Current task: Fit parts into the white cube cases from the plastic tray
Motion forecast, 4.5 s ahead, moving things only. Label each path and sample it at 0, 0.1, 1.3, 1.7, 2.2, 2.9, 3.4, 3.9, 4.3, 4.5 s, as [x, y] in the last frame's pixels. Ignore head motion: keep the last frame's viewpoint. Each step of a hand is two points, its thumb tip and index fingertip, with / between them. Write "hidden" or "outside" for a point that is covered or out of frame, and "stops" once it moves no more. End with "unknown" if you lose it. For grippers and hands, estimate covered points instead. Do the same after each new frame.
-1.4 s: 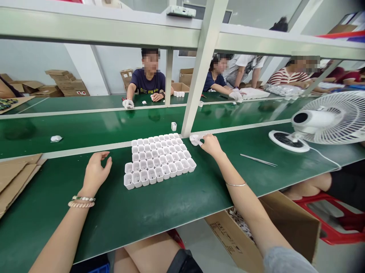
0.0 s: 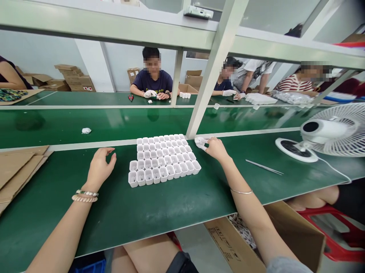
white cube case: [133, 165] [133, 165] [133, 165] [133, 165] [133, 165] [131, 164] [129, 161] [127, 161] stops
small white circuit module: [86, 130] [86, 130] [86, 130] [86, 130] [86, 130] [86, 130] [86, 130] [86, 130] [143, 127] [144, 128]
left hand: [115, 155]/[114, 150] [115, 154]/[114, 150] [115, 155]/[114, 151] [117, 155]/[118, 153] [129, 170]/[133, 165] [132, 169]/[129, 166] [130, 166]/[127, 164] [127, 165]/[125, 161] [129, 164]/[126, 158] [127, 162]/[125, 156]
right hand: [203, 145]/[206, 146] [204, 145]/[206, 146] [203, 145]/[206, 145] [204, 145]/[207, 145] [205, 146]/[207, 146] [206, 146]/[207, 146] [203, 147]/[206, 146] [176, 136]/[173, 130] [153, 131]/[149, 129] [153, 132]/[148, 128]

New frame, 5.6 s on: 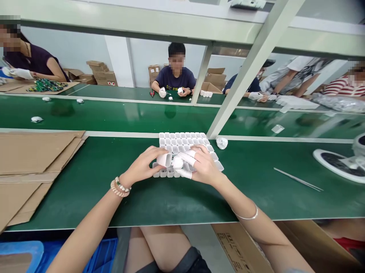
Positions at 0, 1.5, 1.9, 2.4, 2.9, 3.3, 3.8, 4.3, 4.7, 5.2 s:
white cube case: [165, 160] [169, 155] [172, 156] [177, 156] [176, 155] [168, 159] [171, 120] [214, 120] stops
small white circuit module: [177, 162] [178, 154] [176, 155] [176, 157] [175, 157] [174, 158] hidden hidden hidden hidden
left hand: [166, 165]/[170, 154] [171, 166]/[170, 153] [172, 167]/[170, 154] [170, 167]/[171, 154] [166, 164]/[170, 154] [169, 165]/[170, 154] [150, 147]/[146, 138] [145, 146]/[143, 139] stops
right hand: [179, 166]/[176, 157] [176, 168]/[179, 155] [174, 173]/[176, 157] [172, 175]/[172, 160] [172, 175]/[172, 166] [171, 169]/[173, 154] [176, 124]/[173, 121] [196, 124]/[195, 122] [236, 146]/[230, 142] [229, 149]/[224, 142]

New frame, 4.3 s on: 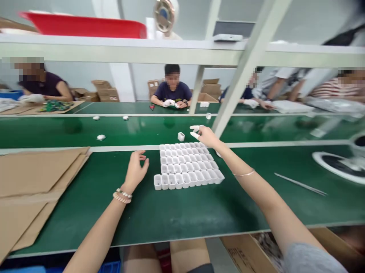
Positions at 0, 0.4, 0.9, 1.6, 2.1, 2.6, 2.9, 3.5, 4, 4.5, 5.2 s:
left hand: [147, 159]/[145, 152] [145, 157]/[141, 153] [147, 158]/[142, 153] [145, 157]/[141, 152] [145, 157]/[142, 152] [145, 157]/[142, 152] [145, 157]/[141, 152] [145, 157]/[142, 152] [146, 158]/[143, 153] [160, 186]/[159, 173] [162, 187]/[160, 178]
right hand: [195, 135]/[194, 132] [235, 154]/[229, 151] [229, 157]/[224, 151] [227, 157]/[223, 151] [226, 157]/[223, 150] [226, 156]/[224, 150] [225, 156]/[224, 150] stops

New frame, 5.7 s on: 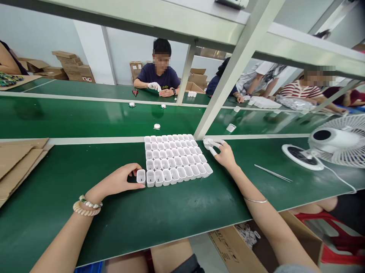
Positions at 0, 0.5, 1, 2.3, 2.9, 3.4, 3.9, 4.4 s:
white cube case: [141, 177] [138, 170] [134, 161] [138, 167] [139, 169] [136, 169] [136, 170] [143, 167]
small white circuit module: [157, 127] [157, 127] [160, 125] [138, 167] [137, 169] [138, 165] [139, 166] [131, 165]
left hand: [146, 185]/[142, 176] [143, 178]/[140, 169] [139, 168]/[139, 154] [145, 170]/[144, 155] [149, 174]/[147, 157] [150, 172]/[143, 158] stops
right hand: [211, 148]/[210, 142] [179, 130]/[174, 127] [170, 127]/[171, 123] [155, 168]/[147, 154] [155, 170]/[149, 159] [151, 178]/[145, 159] [151, 186]/[140, 164] [149, 161]/[149, 152]

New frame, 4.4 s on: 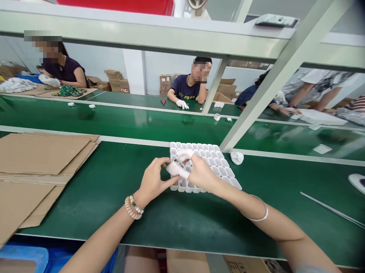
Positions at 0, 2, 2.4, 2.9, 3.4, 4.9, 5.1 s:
white cube case: [173, 168] [303, 145] stops
left hand: [177, 175]/[170, 161] [146, 159]/[145, 156] stops

